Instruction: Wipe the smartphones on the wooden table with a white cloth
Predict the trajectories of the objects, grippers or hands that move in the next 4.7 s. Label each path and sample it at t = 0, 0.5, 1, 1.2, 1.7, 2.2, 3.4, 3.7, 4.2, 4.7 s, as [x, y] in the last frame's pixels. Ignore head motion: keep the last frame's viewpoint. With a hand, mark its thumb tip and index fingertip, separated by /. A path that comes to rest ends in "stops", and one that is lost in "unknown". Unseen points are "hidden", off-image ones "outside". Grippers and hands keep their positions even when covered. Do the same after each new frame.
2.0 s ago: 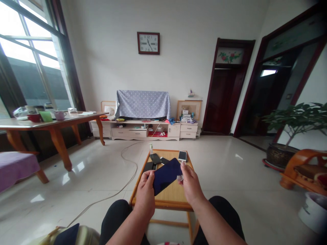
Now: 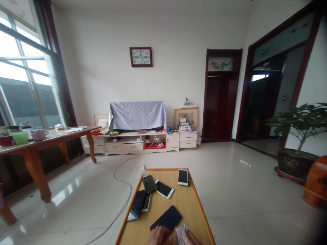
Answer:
dark blue smartphone: [167, 220] [167, 220] [167, 220] [167, 220] [164, 224] [162, 225] [161, 225] [167, 221] [167, 220] [167, 218]
white cloth: outside outside outside outside [165, 221] [165, 211] [152, 211] [147, 217] [149, 220] [149, 217]

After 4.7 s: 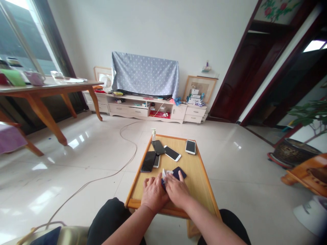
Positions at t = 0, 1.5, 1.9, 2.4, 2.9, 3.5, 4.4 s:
white cloth: [167, 175] [169, 184] [166, 179] [167, 175] [177, 173] [185, 175] [178, 166]
right hand: [168, 182]/[164, 175] [168, 194]/[163, 187] [166, 187]/[162, 181] [170, 180]/[166, 175] [176, 181]/[173, 174] [182, 184]/[179, 179] [175, 175]/[173, 170]

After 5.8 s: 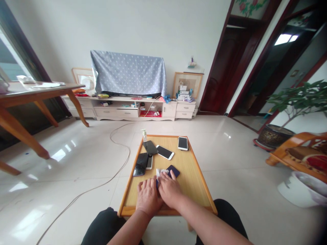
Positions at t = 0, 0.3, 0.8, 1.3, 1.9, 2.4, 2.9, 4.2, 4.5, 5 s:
dark blue smartphone: [170, 174] [165, 179] [166, 179] [166, 178] [168, 178] [167, 178] [167, 177] [185, 142] stops
white cloth: [161, 173] [173, 166] [177, 172] [168, 176] [186, 170] [186, 177] stops
right hand: [160, 182]/[157, 175] [169, 176]/[167, 170] [173, 183]/[171, 176] [166, 185]/[163, 180] [182, 179]/[181, 173] [179, 167]/[182, 173] [174, 165]/[179, 166] [186, 145]/[188, 146] [185, 145]/[186, 147] [185, 143]/[186, 143]

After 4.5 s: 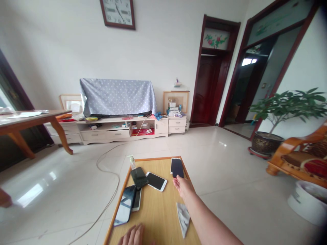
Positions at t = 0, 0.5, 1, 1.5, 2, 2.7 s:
white cloth: [183, 217] [183, 217] [183, 217] [183, 217] [183, 217] [180, 224]
white smartphone with black screen: [156, 182] [156, 182] [156, 182] [156, 182] [159, 202] [155, 228]
right hand: [176, 175]/[178, 176] [177, 172]/[178, 171] [175, 174]/[175, 176] [159, 194]/[157, 187] [156, 238]/[155, 224] [185, 244]/[177, 243]

